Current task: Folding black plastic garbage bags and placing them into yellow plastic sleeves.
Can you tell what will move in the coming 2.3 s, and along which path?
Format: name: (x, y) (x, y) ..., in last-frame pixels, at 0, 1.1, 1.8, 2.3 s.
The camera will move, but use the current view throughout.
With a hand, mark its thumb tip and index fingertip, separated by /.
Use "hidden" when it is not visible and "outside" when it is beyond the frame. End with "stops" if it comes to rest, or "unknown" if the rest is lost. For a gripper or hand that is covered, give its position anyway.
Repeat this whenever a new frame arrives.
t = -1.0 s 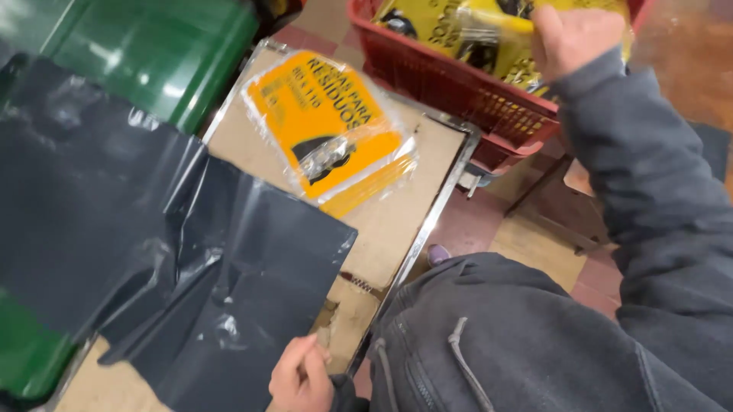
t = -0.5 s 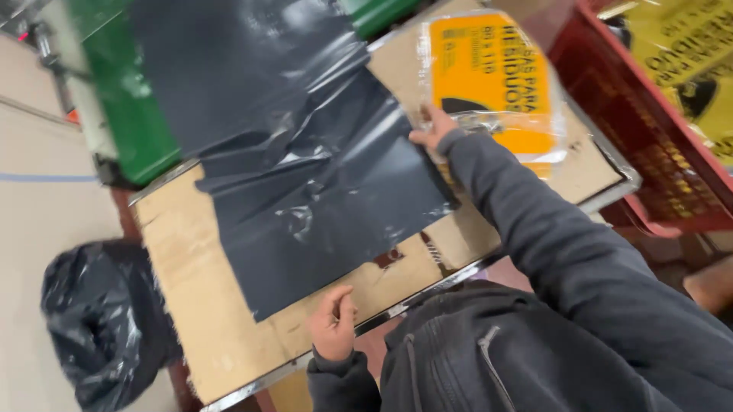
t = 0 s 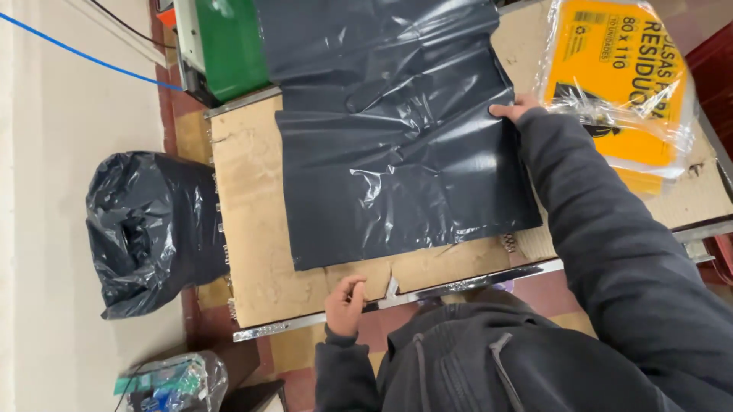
black plastic garbage bags: (389, 114) (388, 194) (402, 111) (401, 94)
left hand: (360, 286)/(363, 280) (232, 302)/(252, 269) (285, 146)/(256, 121) (302, 195)/(296, 206)
right hand: (491, 109)/(496, 105) (569, 211)/(549, 195) (536, 83)/(539, 65) (534, 147)/(548, 131)

